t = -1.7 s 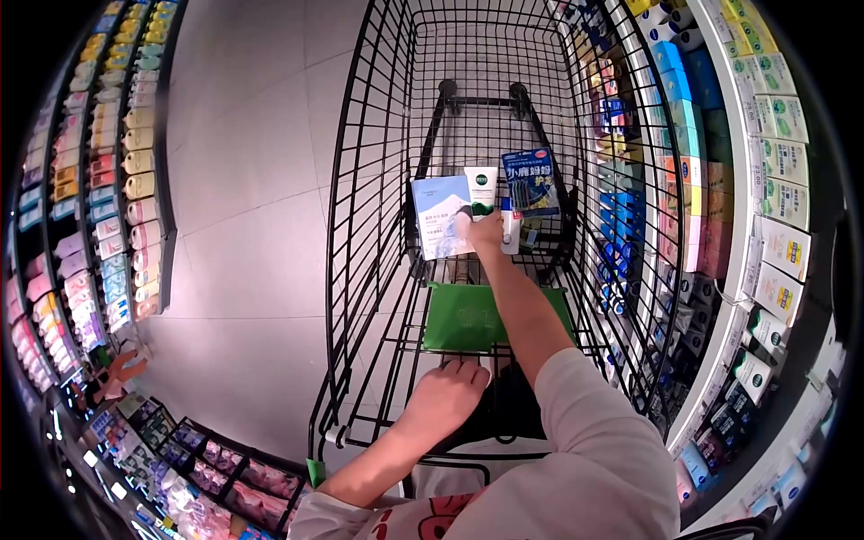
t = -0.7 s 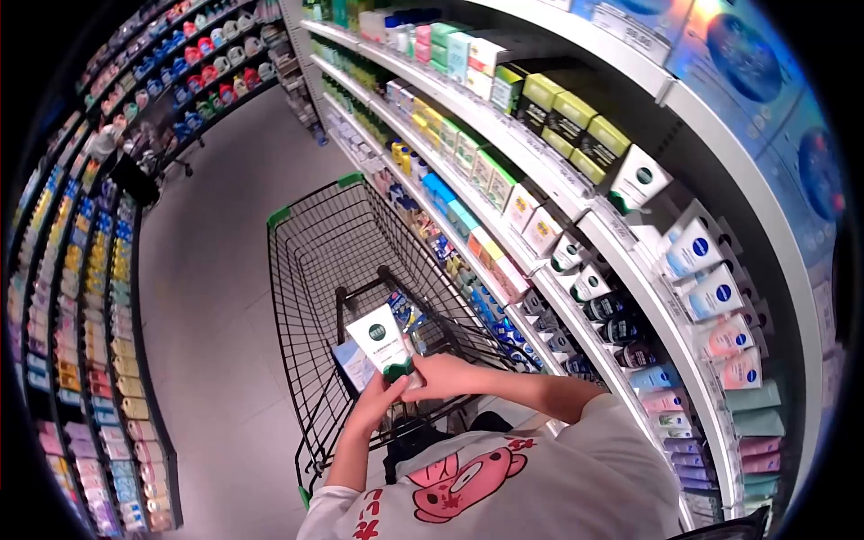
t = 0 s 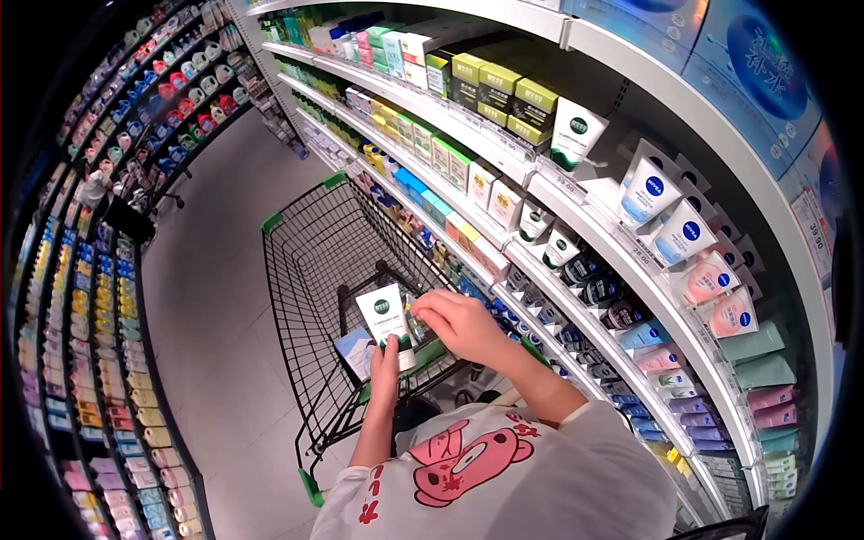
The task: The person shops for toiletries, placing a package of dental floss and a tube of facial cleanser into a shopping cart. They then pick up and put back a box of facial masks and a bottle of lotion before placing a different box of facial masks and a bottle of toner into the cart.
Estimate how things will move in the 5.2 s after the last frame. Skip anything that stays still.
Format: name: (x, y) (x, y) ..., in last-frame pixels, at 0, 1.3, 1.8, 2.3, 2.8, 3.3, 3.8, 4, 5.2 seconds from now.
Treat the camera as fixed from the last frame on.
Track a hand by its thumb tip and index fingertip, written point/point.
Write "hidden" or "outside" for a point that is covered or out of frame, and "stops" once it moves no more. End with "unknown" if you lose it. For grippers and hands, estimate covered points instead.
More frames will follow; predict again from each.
black wire shopping cart with green trim: (362, 304) (362, 304) (362, 304) (362, 304) (362, 304) (347, 323) (331, 332) (323, 333) (266, 271)
white and green facial cleanser tube: (387, 323) (593, 193) (612, 163) stops
left hand: (390, 336)/(399, 336) (527, 234)/(519, 188) (592, 136)/(584, 116) (585, 143)/(585, 99) (386, 328)/(377, 315) (365, 398)/(356, 400) (302, 415)/(293, 412) (300, 417)/(295, 414) (235, 356)/(233, 355)
right hand: (424, 318)/(418, 311) (625, 196)/(629, 191) (625, 151)/(629, 150) (623, 150)/(628, 137) (462, 269)/(463, 255) (463, 323)/(455, 284) (456, 314)/(442, 272) (446, 304)/(431, 267) (342, 267)/(343, 241)

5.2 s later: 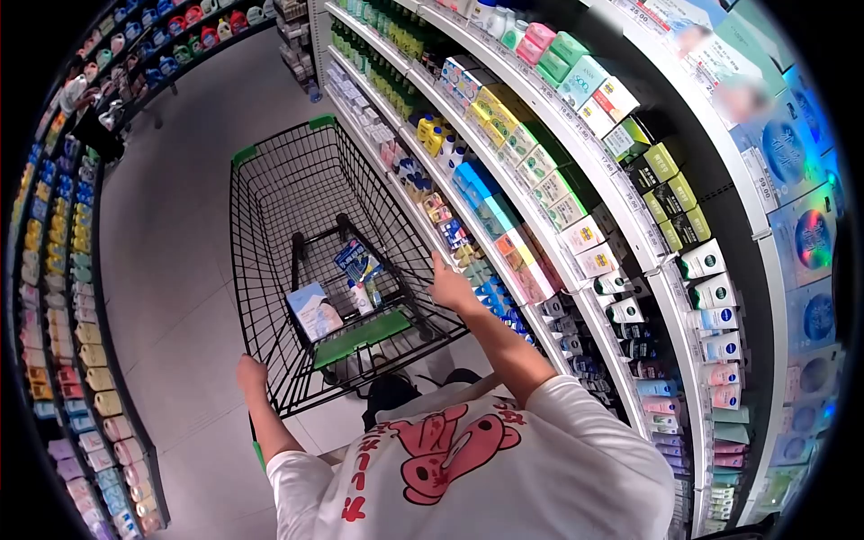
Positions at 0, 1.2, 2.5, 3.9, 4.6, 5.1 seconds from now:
black wire shopping cart with green trim: (331, 270) (328, 241) (313, 221) (294, 137) stops
light blue facial mask box: (315, 312) (315, 312) (294, 260) (306, 119) (304, 99) (315, 55)
left hand: (256, 365)/(252, 363) (245, 337)/(244, 337) (303, 281)/(296, 282) (300, 147)/(296, 146) (290, 126)/(298, 129) (323, 104)/(313, 92)
right hand: (434, 285)/(437, 253) (425, 266)/(430, 234) (399, 217)/(414, 196) (342, 143)/(347, 134) (329, 126)/(336, 133) (326, 88)/(339, 83)

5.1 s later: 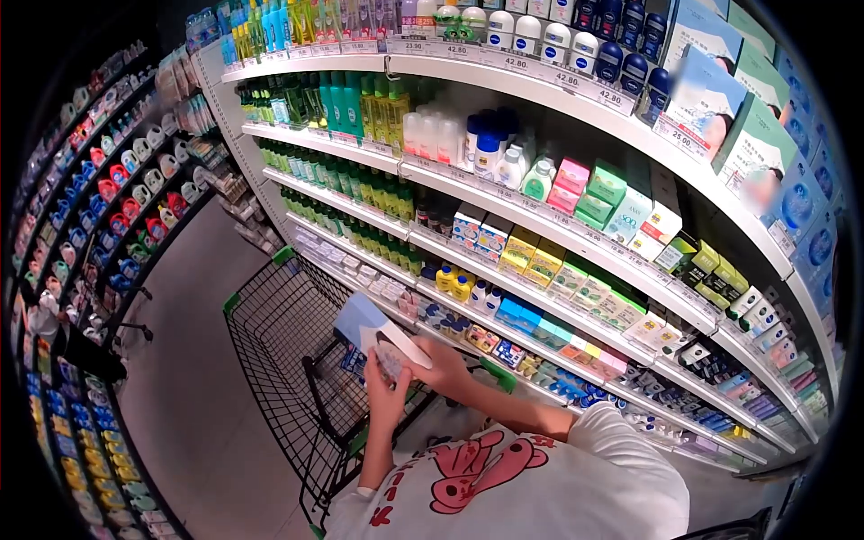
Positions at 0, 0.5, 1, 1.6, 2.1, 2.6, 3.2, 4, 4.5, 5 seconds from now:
light blue facial mask box: (381, 339) (478, 297) (547, 300) (564, 304) (541, 286) (540, 262) (723, 109) (707, 87) (717, 101) (713, 106)
left hand: (404, 370)/(374, 351) (470, 326)/(470, 304) (553, 314)/(538, 293) (563, 312)/(555, 295) (541, 301)/(518, 282) (560, 302)/(554, 277) (703, 111)/(681, 71) (659, 97)/(661, 66) (661, 103)/(664, 69) (662, 93)/(667, 56)
right hand: (408, 362)/(412, 345) (518, 311)/(516, 292) (585, 320)/(583, 305) (602, 327)/(602, 312) (589, 312)/(591, 298) (582, 336)/(594, 298) (776, 105)/(780, 74) (752, 78)/(754, 52) (753, 85)/(747, 51) (750, 88)/(742, 62)

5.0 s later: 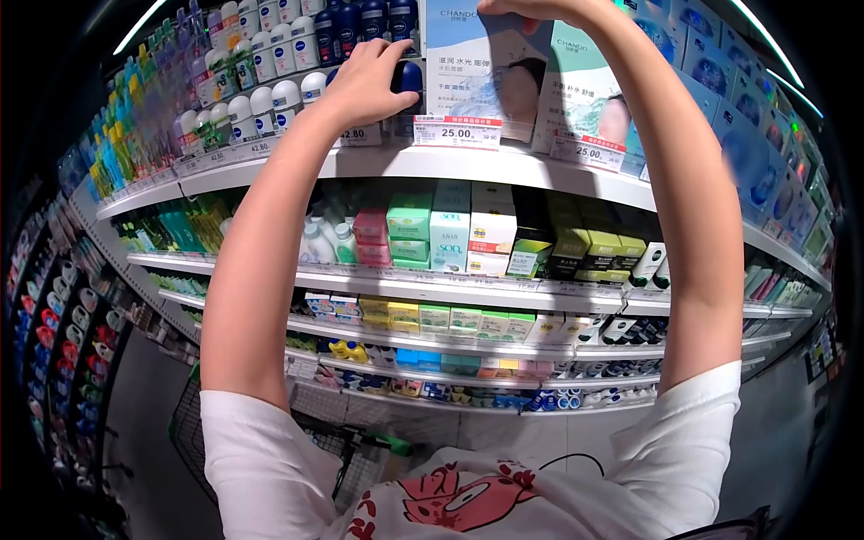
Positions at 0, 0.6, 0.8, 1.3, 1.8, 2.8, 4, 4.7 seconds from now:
black wire shopping cart with green trim: (311, 452) (311, 452) (311, 452) (311, 452) (210, 489) (163, 520) (178, 489) (189, 481)
light blue facial mask box: (483, 67) (474, 96) stops
white lotion bottle with blue cap: hidden hidden hidden (317, 469) (317, 469) (317, 469) (317, 469) (296, 513)
left hand: (409, 93)/(406, 42) (385, 307)/(383, 273) (329, 399)/(325, 382) (296, 505)/(293, 508) (321, 514)/(325, 521) (239, 536)/outside (252, 509)/(263, 521) (274, 511)/(268, 515)
right hand: (500, 7)/outside (500, 304)/(501, 300) (549, 521)/(536, 528) (332, 429)/(325, 406) (343, 436)/(344, 433) (285, 492)/(283, 483) (230, 483)/(230, 478) (236, 484)/(235, 481)

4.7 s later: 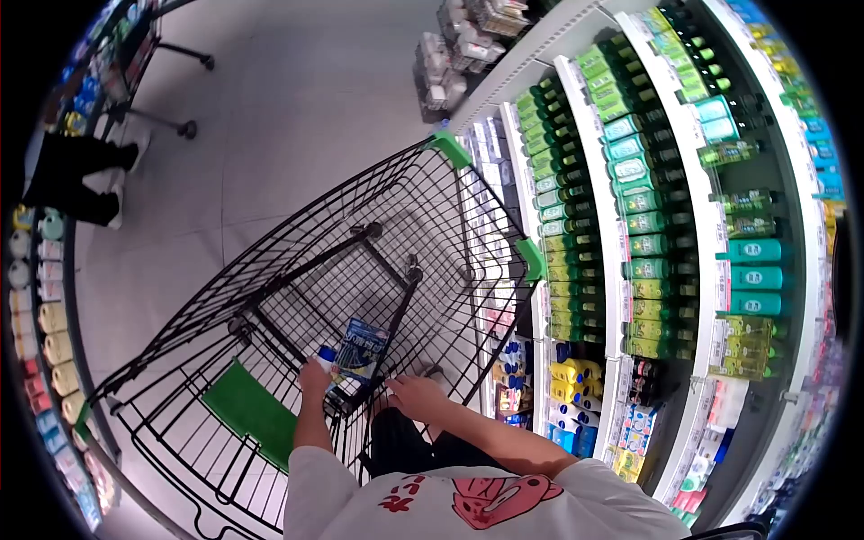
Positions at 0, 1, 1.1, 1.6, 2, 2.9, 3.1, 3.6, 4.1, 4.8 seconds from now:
black wire shopping cart with green trim: (331, 324) (639, 456) (639, 456) (639, 456) (639, 456) (639, 456) (639, 456) (419, 394) (392, 359) (330, 400)
white lotion bottle with blue cap: (323, 362) (587, 401) (605, 413) (654, 440) (720, 440) stops
left hand: (329, 375)/(312, 362) (612, 459)/(631, 420) (626, 469)/(646, 431) (672, 483)/(686, 459) (740, 439)/(750, 438) (704, 416)/(717, 408) (499, 390)/(492, 377) (395, 468)/(385, 462) (388, 477)/(381, 452) outside
right hand: (392, 400)/(391, 386) (644, 436)/(658, 413) (656, 453)/(673, 428) (695, 480)/(710, 465) (737, 472)/(751, 468) (735, 451)/(749, 449) (697, 446)/(710, 435) (466, 446)/(465, 424) (463, 403)/(454, 380) (433, 393)/(427, 367)

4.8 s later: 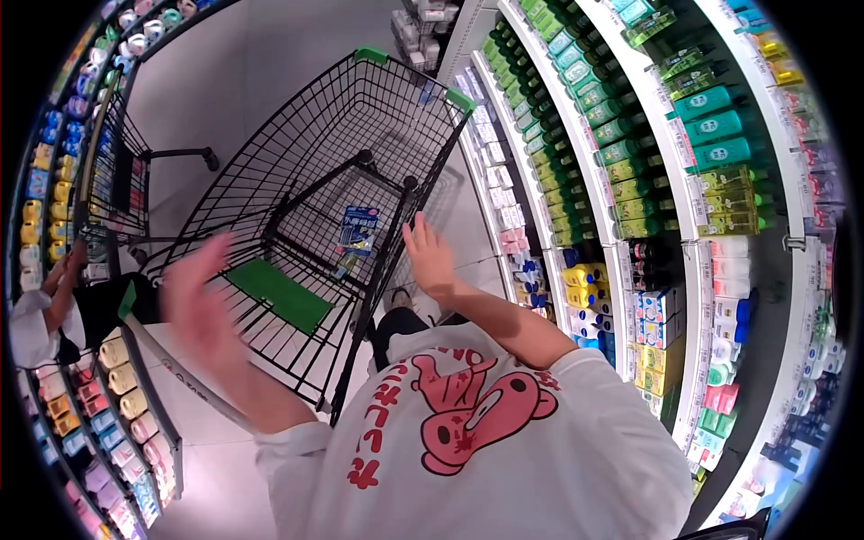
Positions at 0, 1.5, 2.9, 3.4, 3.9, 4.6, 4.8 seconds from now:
black wire shopping cart with green trim: (324, 229) (323, 223) (305, 233) (306, 197) (314, 149) (312, 113) (292, 107)
right hand: (419, 252)/(408, 224) (402, 243)/(394, 218) (397, 283)/(374, 256) (400, 251)/(377, 231) (395, 205)/(389, 191) (377, 173)/(365, 161) (359, 152)/(354, 145)

